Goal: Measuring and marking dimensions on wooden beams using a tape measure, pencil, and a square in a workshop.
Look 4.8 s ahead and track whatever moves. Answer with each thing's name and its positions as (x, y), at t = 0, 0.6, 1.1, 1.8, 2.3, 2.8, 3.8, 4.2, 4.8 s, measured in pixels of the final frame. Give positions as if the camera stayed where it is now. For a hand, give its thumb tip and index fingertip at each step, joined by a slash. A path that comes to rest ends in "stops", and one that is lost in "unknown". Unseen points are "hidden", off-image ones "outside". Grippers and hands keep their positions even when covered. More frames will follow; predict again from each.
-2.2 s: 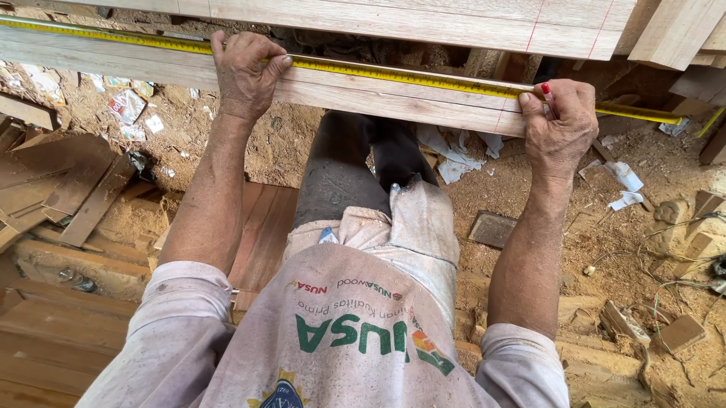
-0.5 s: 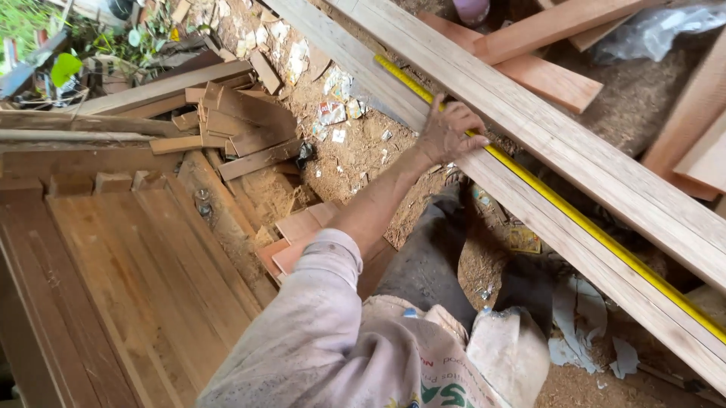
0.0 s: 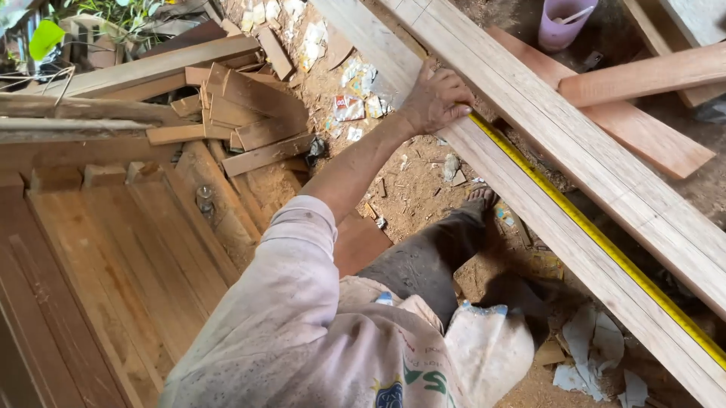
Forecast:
yellow tape measure: (590, 228) (583, 216) (525, 155) (506, 131) (504, 125) (500, 119) (497, 116) stops
red pen: hidden hidden (465, 190) (451, 144) stops
left hand: (473, 114)/(469, 108) (465, 104)/(467, 96) (451, 85)/(452, 86) (449, 84)/(451, 84) (451, 81)/(453, 82) (450, 77)/(453, 79) stops

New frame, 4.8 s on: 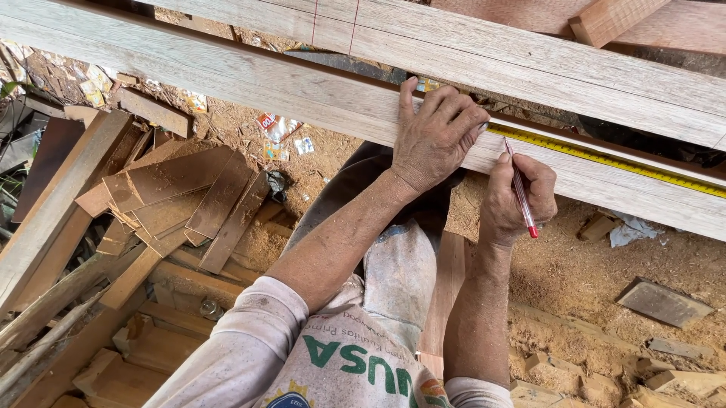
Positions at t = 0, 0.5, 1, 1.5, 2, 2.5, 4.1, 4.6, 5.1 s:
yellow tape measure: (596, 158) (596, 158) (599, 158) (599, 160) (619, 163) outside outside outside outside
red pen: (521, 190) (521, 190) (521, 190) (520, 190) (521, 194) (535, 209) hidden hidden outside
left hand: (484, 120)/(483, 118) (486, 122)/(484, 119) (487, 122)/(483, 119) (486, 121)/(482, 119) (490, 122)/(488, 119) (485, 131)/(491, 122) (547, 48)/(545, 11) (510, 148)/(492, 100) (480, 149)/(474, 118)
right hand: (507, 154)/(516, 162) (506, 154)/(515, 161) (506, 154)/(515, 161) (507, 153)/(515, 161) (513, 155)/(516, 160) (527, 166)/(526, 166) outside unknown

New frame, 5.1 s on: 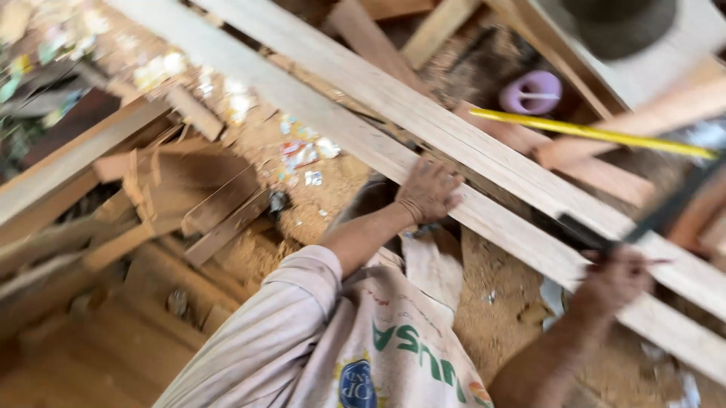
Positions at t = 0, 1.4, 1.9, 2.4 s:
red pen: (635, 264) (467, 242) stops
black try square: (647, 221) (493, 180) stops
left hand: (462, 196)/(461, 177) (441, 223)/(484, 205) stops
right hand: (635, 243)/(620, 247) (465, 225)/(465, 225) stops

